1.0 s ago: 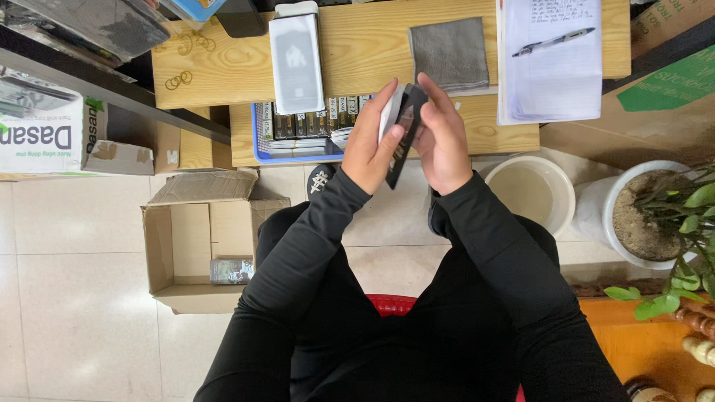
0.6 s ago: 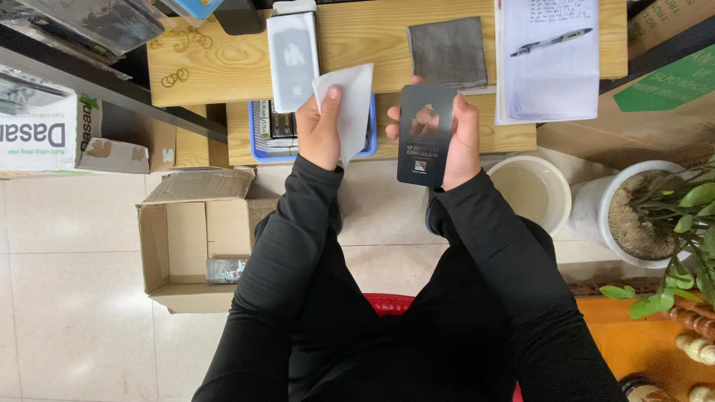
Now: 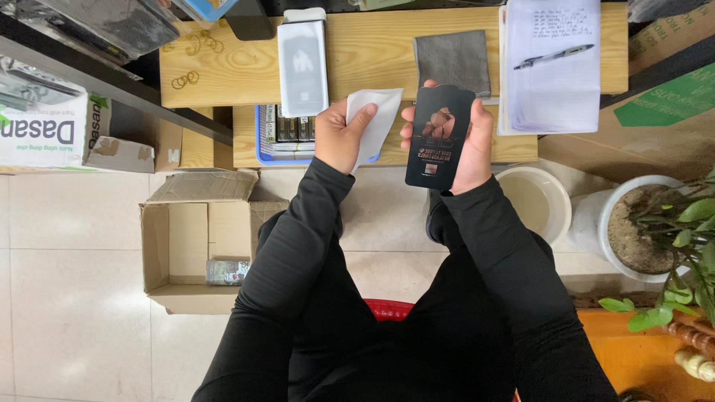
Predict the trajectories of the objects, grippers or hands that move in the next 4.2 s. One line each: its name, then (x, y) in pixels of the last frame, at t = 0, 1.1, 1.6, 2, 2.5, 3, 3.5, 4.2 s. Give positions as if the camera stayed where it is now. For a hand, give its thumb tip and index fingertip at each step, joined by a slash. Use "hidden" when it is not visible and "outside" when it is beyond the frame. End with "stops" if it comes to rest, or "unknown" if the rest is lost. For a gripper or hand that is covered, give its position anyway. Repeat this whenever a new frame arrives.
black glass screen protector: (439, 137) (468, 96) (429, 109) (405, 96) (400, 135) (390, 129) (373, 118) (436, 134)
white translucent sleeve: (374, 121) (382, 111) (401, 118) (402, 132) (403, 130) (392, 123) (373, 112) (437, 130)
left hand: (373, 111)/(372, 113) (378, 120)/(382, 111) (394, 131)/(406, 117) (405, 125)/(400, 115) (402, 119)/(396, 115) (377, 106)/(395, 103) (342, 87)/(341, 118) (421, 144)/(403, 153)
right hand: (480, 105)/(425, 89) (529, 86)/(508, 62) (431, 117)/(470, 79) (429, 116)/(432, 109) (432, 105)/(432, 104) (390, 136)/(392, 130) (379, 164)/(379, 166) (460, 92)/(451, 106)

